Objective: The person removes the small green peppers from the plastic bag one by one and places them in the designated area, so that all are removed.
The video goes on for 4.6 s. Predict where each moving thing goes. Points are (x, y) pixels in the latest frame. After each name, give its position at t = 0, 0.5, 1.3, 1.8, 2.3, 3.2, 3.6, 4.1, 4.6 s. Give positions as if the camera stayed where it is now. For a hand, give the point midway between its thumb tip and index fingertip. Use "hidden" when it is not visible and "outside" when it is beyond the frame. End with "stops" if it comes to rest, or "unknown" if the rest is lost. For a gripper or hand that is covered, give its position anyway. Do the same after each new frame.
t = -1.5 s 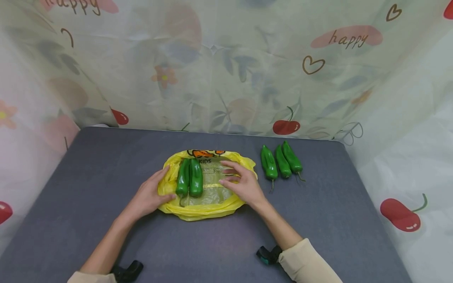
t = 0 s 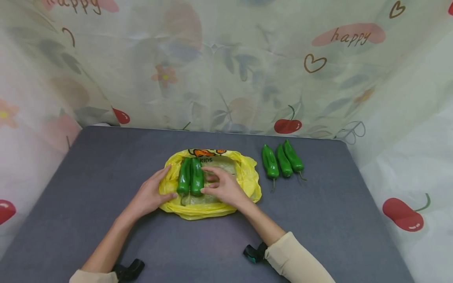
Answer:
plump green pepper: (197, 178) (197, 178) (196, 177) (197, 176) (199, 175) (206, 175) (211, 174) (220, 173) (230, 175)
right hand: (202, 177) (198, 178) (194, 178) (194, 178) (197, 176) (205, 179) (211, 179) (220, 178) (230, 180)

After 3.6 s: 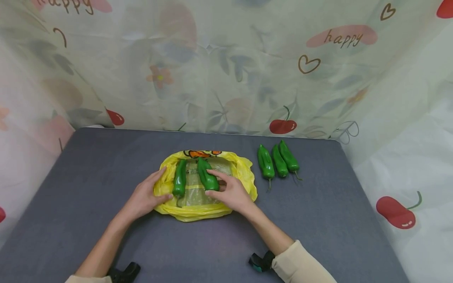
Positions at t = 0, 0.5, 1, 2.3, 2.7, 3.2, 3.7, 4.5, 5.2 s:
plump green pepper: (207, 175) (216, 174) (225, 176) (255, 182) (264, 184) (274, 190) stops
right hand: (207, 180) (216, 178) (226, 181) (253, 185) (262, 187) (272, 192) (273, 194) stops

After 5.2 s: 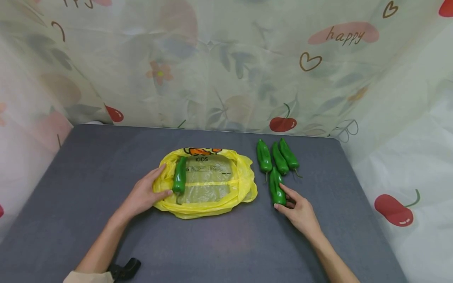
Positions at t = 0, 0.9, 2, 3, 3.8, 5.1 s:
right hand: (275, 192) (278, 187) (252, 180) (227, 171) (209, 169) (190, 170)

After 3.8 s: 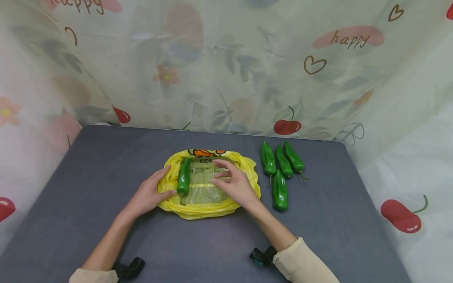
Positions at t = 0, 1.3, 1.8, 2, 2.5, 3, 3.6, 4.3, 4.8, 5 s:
green pepper with stem: (184, 178) (184, 178) (184, 178) (184, 177) (184, 178) (185, 177) (186, 177) (192, 176) (199, 175) (201, 175)
right hand: (213, 170) (194, 171) (188, 172) (186, 172) (184, 170) (185, 171) (188, 171) (194, 171) (198, 169) (199, 170)

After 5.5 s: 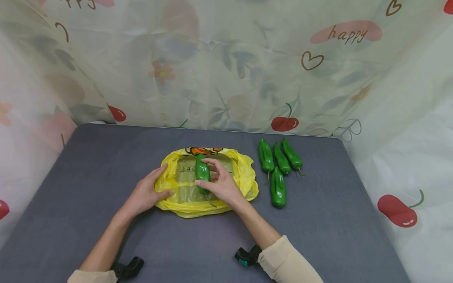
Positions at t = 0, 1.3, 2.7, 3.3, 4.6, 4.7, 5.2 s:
green pepper with stem: (202, 174) (219, 173) (240, 179) (251, 179) (275, 181) (277, 181) (287, 181)
right hand: (200, 169) (218, 169) (237, 175) (248, 175) (271, 175) (273, 176) (283, 175)

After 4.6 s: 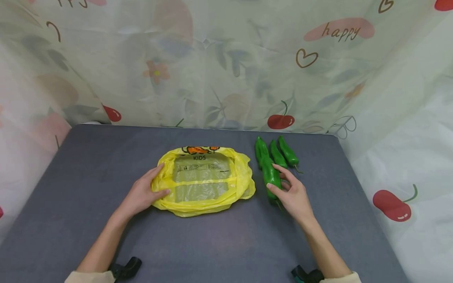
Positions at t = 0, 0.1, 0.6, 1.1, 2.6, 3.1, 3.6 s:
green pepper with stem: (272, 178) (273, 178) (283, 178) (293, 182) (290, 184) stops
right hand: (268, 173) (269, 173) (279, 173) (289, 176) (287, 179) (289, 178) (293, 179)

